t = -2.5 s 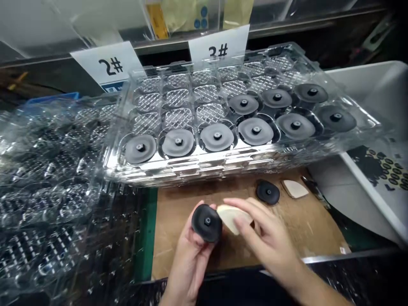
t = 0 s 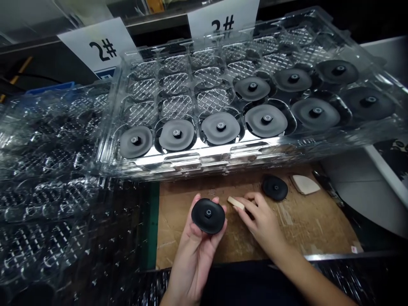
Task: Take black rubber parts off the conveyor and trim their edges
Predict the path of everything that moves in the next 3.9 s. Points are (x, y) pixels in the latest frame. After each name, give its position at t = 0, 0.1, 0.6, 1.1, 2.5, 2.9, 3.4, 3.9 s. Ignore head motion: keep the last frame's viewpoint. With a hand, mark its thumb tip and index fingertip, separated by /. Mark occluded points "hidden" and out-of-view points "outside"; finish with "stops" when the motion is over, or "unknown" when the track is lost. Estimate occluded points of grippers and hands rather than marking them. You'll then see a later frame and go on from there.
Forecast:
black oval rubber part: (208, 216) (207, 216) (219, 233) (230, 268) (212, 270) (218, 263) (215, 279) (209, 257)
cream wedge-shaped sponge: (236, 204) (231, 219) (227, 220) outside (251, 254) (248, 293) outside (225, 302)
left hand: (191, 218)/(198, 197) (192, 218)/(199, 198) (215, 229)/(212, 205) (236, 282)/(228, 234) (202, 286)/(197, 244) (210, 276)/(206, 233) (205, 291)/(202, 231) (213, 267)/(204, 224)
right hand: (237, 211)/(232, 201) (234, 218)/(227, 212) (244, 230)/(229, 214) (243, 300)/(217, 289) (254, 251)/(242, 243) (264, 302)/(242, 288) outside outside

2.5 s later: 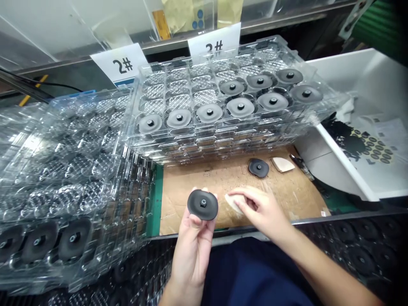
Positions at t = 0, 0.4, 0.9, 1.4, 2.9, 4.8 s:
black oval rubber part: (203, 204) (207, 200) (204, 203) (202, 203) (216, 218) (208, 196)
cream wedge-shaped sponge: (233, 202) (222, 199) (235, 219) (208, 206) (220, 230) (224, 186)
left hand: (195, 209)/(193, 191) (201, 204)/(199, 185) (196, 202)/(196, 182) (204, 205)/(199, 186) (214, 217)/(212, 195) (209, 198)/(209, 181)
right hand: (235, 199)/(227, 197) (232, 204)/(218, 195) (235, 219)/(225, 220) (227, 208)/(210, 213) (229, 234)/(212, 234) (228, 184)/(220, 183)

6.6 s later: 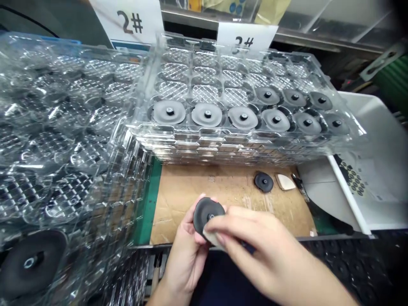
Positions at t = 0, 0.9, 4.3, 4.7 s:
black oval rubber part: (208, 218) hidden (240, 92) (240, 92)
cream wedge-shaped sponge: (214, 237) (182, 247) (209, 211) (209, 211)
right hand: (211, 233)/(193, 227) (189, 257)/(164, 260) unknown

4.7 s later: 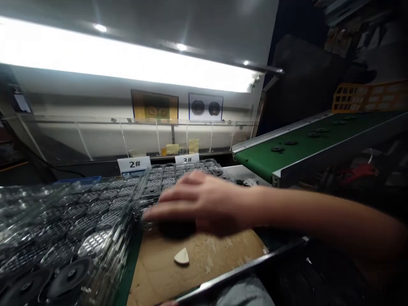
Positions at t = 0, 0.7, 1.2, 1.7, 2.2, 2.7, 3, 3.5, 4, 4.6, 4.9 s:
black oval rubber part: (177, 228) (156, 272) (161, 242) (175, 235) (191, 236) (195, 234) (186, 235) (173, 238) (173, 236) (180, 231) (179, 230)
cream wedge-shaped sponge: (182, 257) (182, 257) (177, 230) (177, 231) (193, 217) (191, 218) (199, 253) (195, 231) (174, 227) (175, 221) (173, 219)
right hand: (190, 223)/(150, 214) (185, 256)/(179, 242) (175, 231)/(171, 231) (177, 227)/(169, 228) (197, 218)/(191, 219) (195, 217)/(188, 218) (204, 248)/(197, 243) (195, 227)/(192, 228) (183, 225)/(175, 224) (185, 220)/(178, 217) (181, 221)/(173, 221)

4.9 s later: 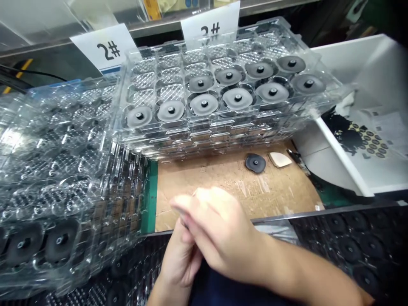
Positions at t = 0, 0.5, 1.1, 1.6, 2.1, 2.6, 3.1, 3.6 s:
black oval rubber part: (196, 208) (193, 215) (182, 206) (184, 206) (182, 204) (183, 199) (185, 203) (186, 212)
cream wedge-shaped sponge: (179, 207) (210, 219) (208, 194) (196, 203) (195, 201) (197, 200) (220, 201) (222, 246)
left hand: (194, 220)/(196, 201) (194, 229)/(185, 193) (176, 217)/(169, 190) (183, 214)/(170, 188) (182, 214)/(172, 187) (178, 209)/(175, 187) (177, 213)/(175, 188) (179, 225)/(176, 191)
right hand: (197, 221)/(180, 208) (218, 232)/(202, 225) (213, 201)/(203, 197) (215, 213)/(202, 200) (209, 215)/(194, 206) (207, 201)/(195, 198) (221, 201)/(213, 195) (228, 239)/(210, 236)

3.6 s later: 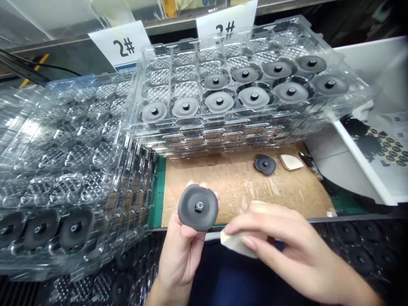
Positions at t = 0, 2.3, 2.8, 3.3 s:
black oval rubber part: (198, 207) (216, 229) (214, 235) (211, 242)
cream wedge-shaped sponge: (237, 243) (235, 208) (203, 249) (230, 195)
left hand: (193, 219)/(187, 186) (200, 237)/(214, 205) unknown
right hand: (243, 236)/(224, 232) (241, 206)/(231, 202) (228, 265)/(206, 255) (238, 202)/(219, 199)

